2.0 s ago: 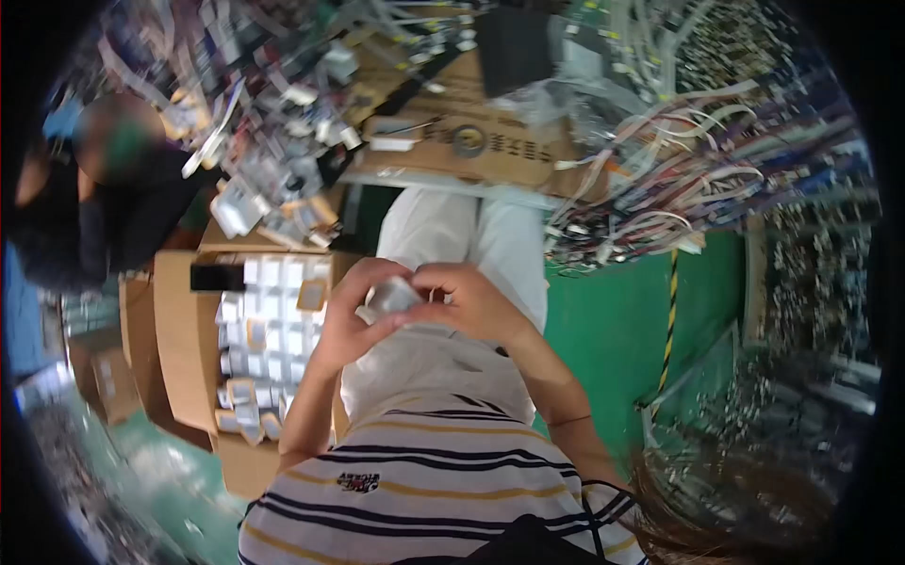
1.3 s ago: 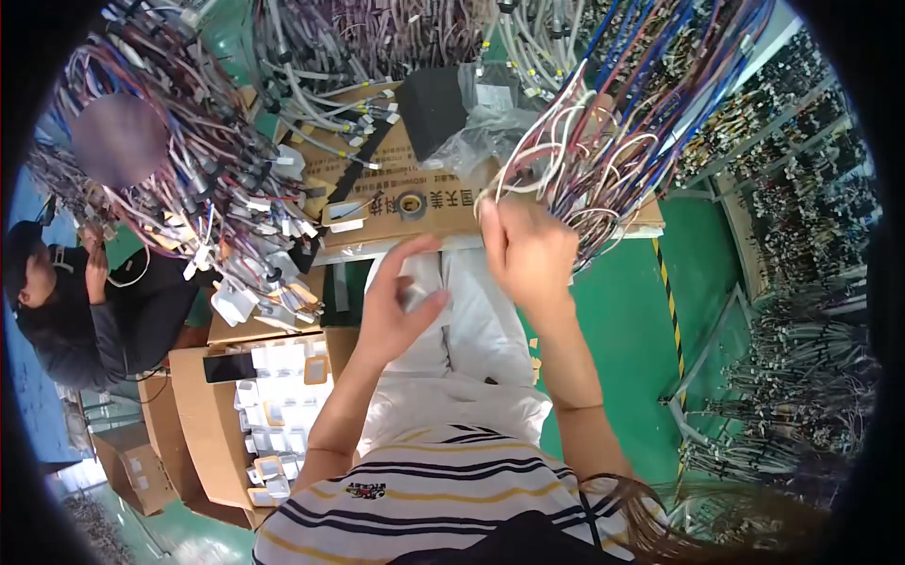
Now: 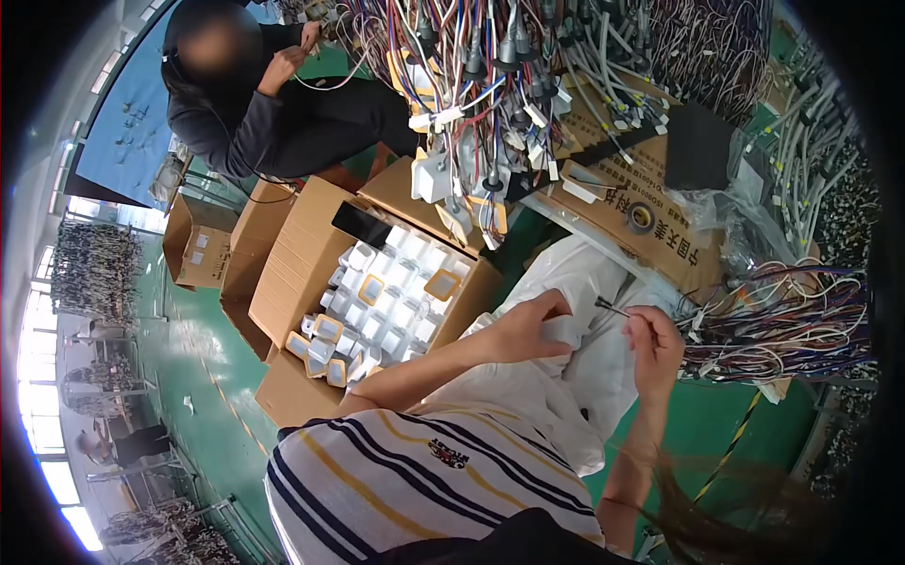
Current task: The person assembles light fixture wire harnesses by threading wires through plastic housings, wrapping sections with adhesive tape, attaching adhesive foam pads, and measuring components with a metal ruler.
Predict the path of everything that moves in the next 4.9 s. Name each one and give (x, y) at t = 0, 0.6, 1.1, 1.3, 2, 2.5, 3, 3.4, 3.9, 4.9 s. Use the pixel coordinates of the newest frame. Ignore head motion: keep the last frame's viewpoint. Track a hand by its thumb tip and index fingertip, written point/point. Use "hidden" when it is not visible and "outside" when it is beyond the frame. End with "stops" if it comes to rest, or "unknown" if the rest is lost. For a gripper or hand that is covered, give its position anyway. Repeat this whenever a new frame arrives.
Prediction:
white plastic housing with yellow rim: (561, 332) (572, 296) (580, 295) (571, 283) (573, 301) (575, 309) (570, 320) (559, 331) (553, 351) (553, 266)
wire harness with red and white lead: (643, 321) (651, 300) (637, 316) (636, 326) (636, 330) (622, 342) (628, 342) (662, 345) (648, 373) hidden
black adhesive foam sheet with cutouts: (594, 153) (594, 153) (594, 153) (594, 153) (594, 153) (594, 153) (594, 153) (594, 153) (594, 153) (657, 219)
left hand: (569, 352)/(570, 313) (585, 316)/(583, 284) (581, 319)/(580, 291) (579, 306)/(577, 299) (576, 328)/(573, 310) (575, 338)/(570, 326) (574, 343)/(573, 314) (569, 353)/(581, 327) (544, 356)/(555, 348) (548, 263)/(560, 246)
right hand: (633, 320)/(627, 312) (640, 296)/(644, 290) (623, 316)/(630, 311) (625, 321)/(629, 315) (622, 331)/(628, 326) (619, 344)/(625, 340) (608, 339)/(607, 329) (627, 345)/(632, 336) (596, 372)/(602, 352) (700, 250)/(696, 242)

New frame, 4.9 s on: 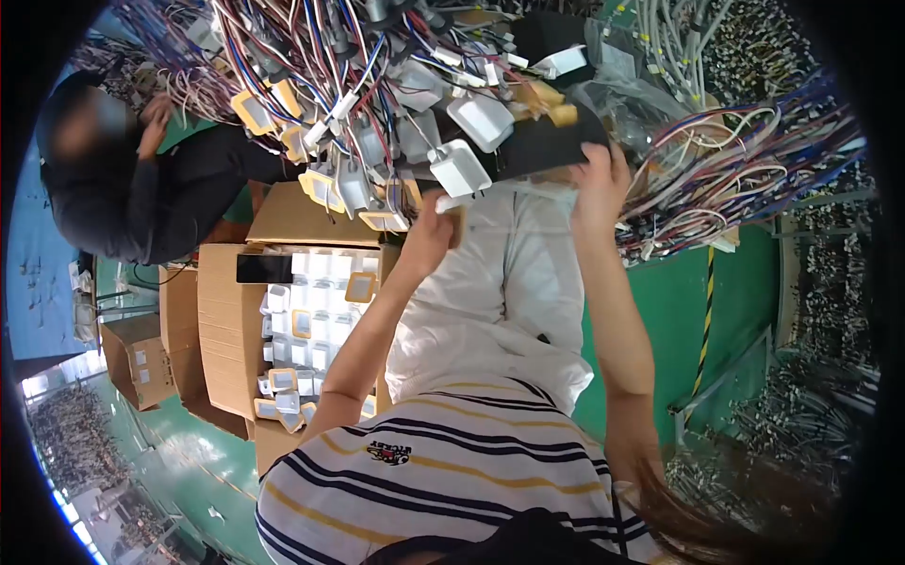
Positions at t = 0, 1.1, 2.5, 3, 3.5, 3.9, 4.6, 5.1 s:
white plastic housing with yellow rim: (450, 223) (568, 361) hidden (643, 312) (551, 297) (529, 285) (589, 273) (577, 223)
wire harness with red and white lead: hidden (662, 302) (585, 156) (664, 202) (621, 246) (600, 243) (544, 286) (542, 255)
black adhesive foam sheet with cutouts: (530, 134) (471, 219) (518, 203) (526, 260) (511, 246) stops
small black connector: (543, 338) (543, 338) (543, 338) (543, 338) (543, 338) hidden hidden (565, 344)
left hand: (443, 223)/(447, 201) (566, 360)/(570, 353) (466, 229)/(484, 201) (530, 327)/(544, 305) (532, 313)/(533, 291) (518, 288)/(509, 278) (496, 291)/(498, 293) (507, 278)/(515, 285)
right hand: (587, 145)/(580, 139) (616, 306)/(621, 287) (523, 207)/(520, 218) (649, 233)/(632, 244) (606, 251)/(571, 240) (568, 256)/(540, 229) (594, 268)/(606, 255) (567, 348)/(578, 334)

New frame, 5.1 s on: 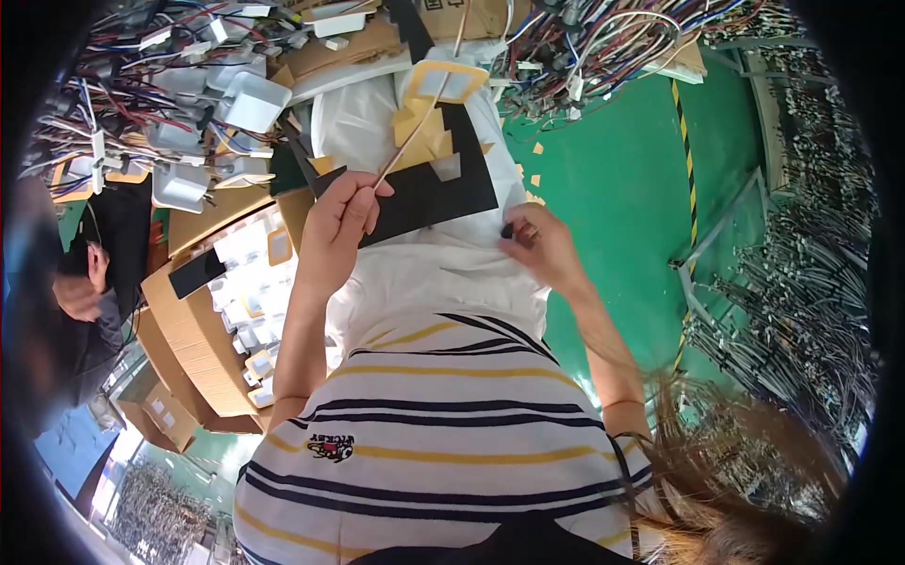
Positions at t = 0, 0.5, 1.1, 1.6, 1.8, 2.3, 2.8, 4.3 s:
white plastic housing with yellow rim: (443, 82) (508, 141) (446, 113) (449, 111) (406, 112) (436, 102) (438, 111) (418, 126)
wire harness with red and white lead: (407, 141) (431, 227) (395, 178) (390, 179) (369, 206) (383, 176) (387, 183) (367, 216)
small black connector: (508, 232) (456, 221) (348, 203) (344, 198) (312, 242) (332, 202) (333, 209) (314, 255)
left hand: (368, 190)/(386, 193) (398, 232)/(413, 229) (338, 193)/(348, 201) (314, 189)/(357, 182) (260, 181)/(380, 169) (324, 198)/(332, 204) (328, 209)/(334, 201) (234, 234)/(366, 183)
right hand: (508, 239)/(516, 218) (461, 222)/(446, 192) (383, 195)/(381, 185) (388, 193)/(391, 187) (366, 210)/(365, 207) (371, 188)/(371, 184) (374, 197)/(375, 193) (354, 225)/(367, 224)

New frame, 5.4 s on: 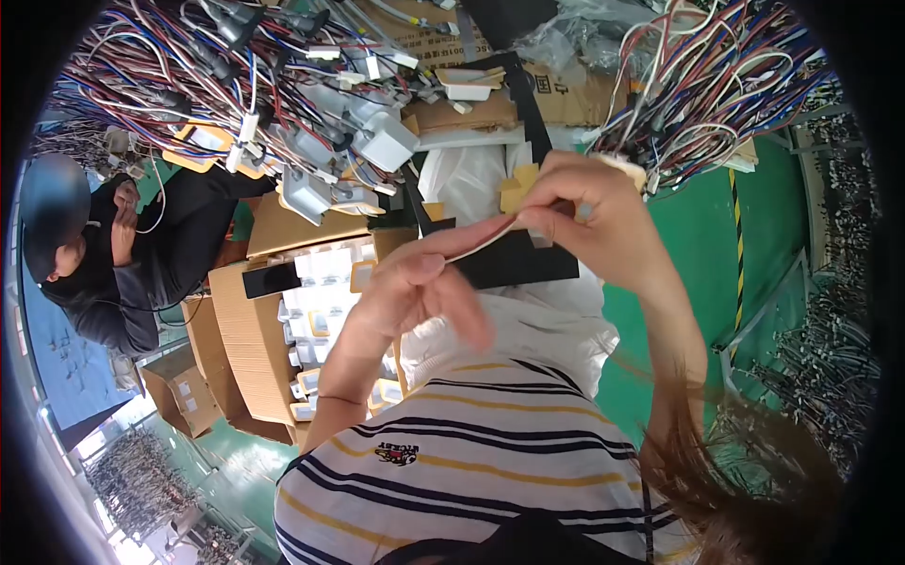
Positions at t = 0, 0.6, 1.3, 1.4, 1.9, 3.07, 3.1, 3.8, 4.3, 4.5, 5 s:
white plastic housing with yellow rim: (622, 172) (564, 152) (456, 177) (444, 184) (448, 203) (624, 184) (617, 167) hidden hidden hidden hidden
wire harness with red and white lead: (488, 242) (498, 165) (484, 147) (475, 153) (486, 167) (529, 232) (530, 234) (510, 265) (506, 265) (498, 256) (472, 234)
black adhesive foam sheet with cutouts: (502, 191) (502, 191) (499, 208) (499, 209) (486, 212) (488, 223) stops
black adhesive foam pad: hidden hidden hidden hidden (456, 261) (611, 202) (622, 205) (530, 260) (520, 254) (510, 243) (496, 227)
left hand: (436, 248)/(499, 232) (461, 189)/(464, 184) (419, 210)/(426, 209) (421, 209)/(428, 208) (440, 212)/(444, 211) (482, 247)/(483, 237) (482, 249)/(483, 239) (501, 269)/(501, 256) (497, 268)/(500, 260) (491, 259)/(491, 255) (469, 249)/(450, 213)
right hand: (530, 215)/(536, 212) (484, 234)/(482, 225) (456, 228)/(454, 220) (463, 238)/(461, 233) (464, 262)/(470, 263) (613, 216)/(600, 177) (620, 222)/(614, 177) (538, 254)/(517, 176) (525, 250)/(513, 159) (528, 225)/(522, 145) (510, 245)/(496, 218)

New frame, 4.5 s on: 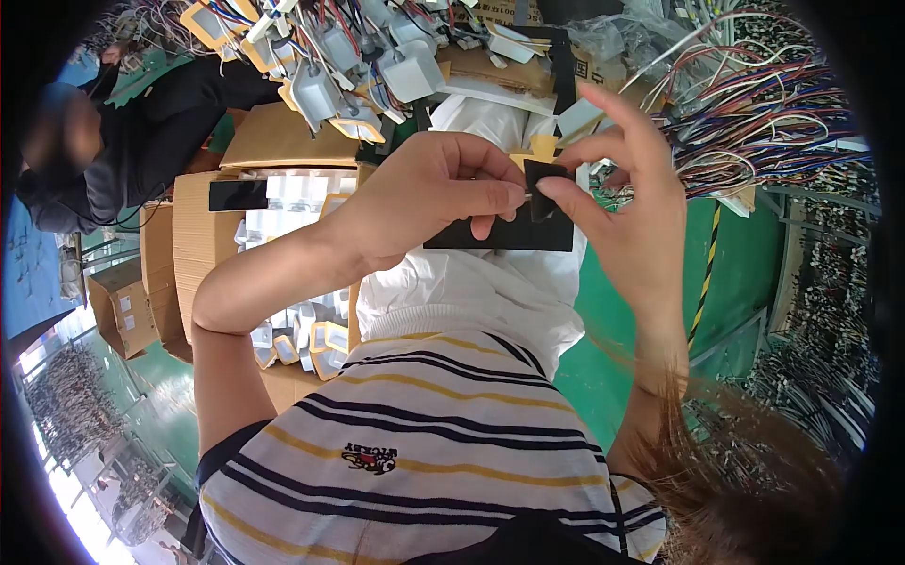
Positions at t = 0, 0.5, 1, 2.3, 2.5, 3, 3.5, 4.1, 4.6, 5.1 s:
white plastic housing with yellow rim: hidden hidden (649, 176) (485, 296) (489, 313) (491, 342) (493, 335) (473, 182) (479, 187) (468, 199)
wire harness with red and white lead: (529, 198) (509, 167) (491, 181) (552, 214) (583, 229) (593, 242) (584, 244) (477, 94) (499, 84) (489, 87)
small black connector: hidden hidden hidden (450, 342) hidden hidden hidden (486, 240) (483, 244) (479, 248)
black adhesive foam pad: (544, 188) (536, 167) (523, 180) hidden hidden hidden (508, 305) (463, 135) (470, 154) (459, 160)
left hand: (523, 198)/(518, 196) (500, 181)/(490, 138) (495, 198)/(505, 161) (504, 301)/(517, 267) (499, 322)/(514, 287) (500, 342)/(506, 320) (505, 337)/(519, 301) (477, 155)/(480, 139) (482, 184)/(486, 147) (463, 191)/(471, 159)
right hand: (564, 176)/(590, 96) (542, 191)/(542, 156) (525, 207)/(534, 163) (534, 251)/(522, 242) (506, 293)/(504, 281) (516, 303)/(518, 298) (521, 310)/(516, 292) (543, 205)/(544, 201) (483, 237)/(470, 244) (477, 257)/(466, 271)

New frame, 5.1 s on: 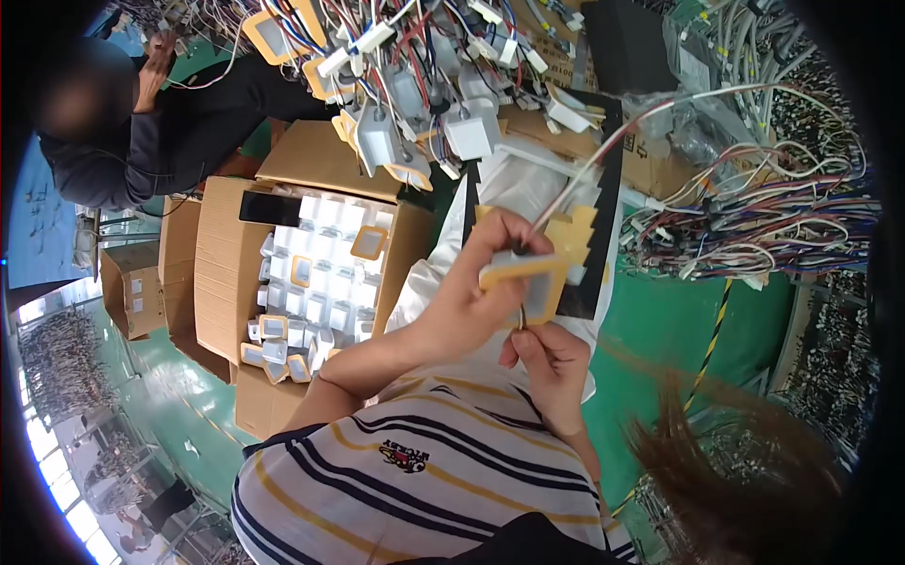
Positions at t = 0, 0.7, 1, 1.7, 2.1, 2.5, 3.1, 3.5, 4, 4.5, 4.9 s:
white plastic housing with yellow rim: (523, 282) (522, 269) (522, 263) (509, 258) (522, 285) (514, 279) (268, 231) hidden hidden hidden hidden
wire harness with red and white lead: (568, 191) (550, 199) (552, 193) (533, 192) (573, 219) (606, 163) outside outside outside hidden hidden
small black connector: (522, 322) (515, 326) (512, 328) (497, 328) hidden hidden hidden hidden hidden hidden hidden
wire harness with red and white lead: hidden hidden hidden hidden hidden hidden (804, 190) (819, 241) (687, 311) (513, 325) (534, 310)
left hand: (520, 275)/(531, 245) (528, 250)/(540, 232) (528, 244)/(539, 227) (517, 238)/(526, 217) (521, 295)/(535, 246) (523, 285)/(536, 244) (245, 216)/(244, 202) (581, 266)/(591, 218) (542, 333)/(542, 337) (470, 330)/(478, 325) (357, 274)/(358, 268)
right hand: (519, 331)/(506, 341) (505, 332)/(493, 316) (505, 334)/(496, 308) (504, 328)/(497, 304) (503, 329)/(498, 311) (493, 337)/(490, 315) (768, 187)/(804, 204) (795, 250)/(793, 246) (825, 271)/(827, 263) (537, 342)/(547, 330) (512, 305)/(506, 305)

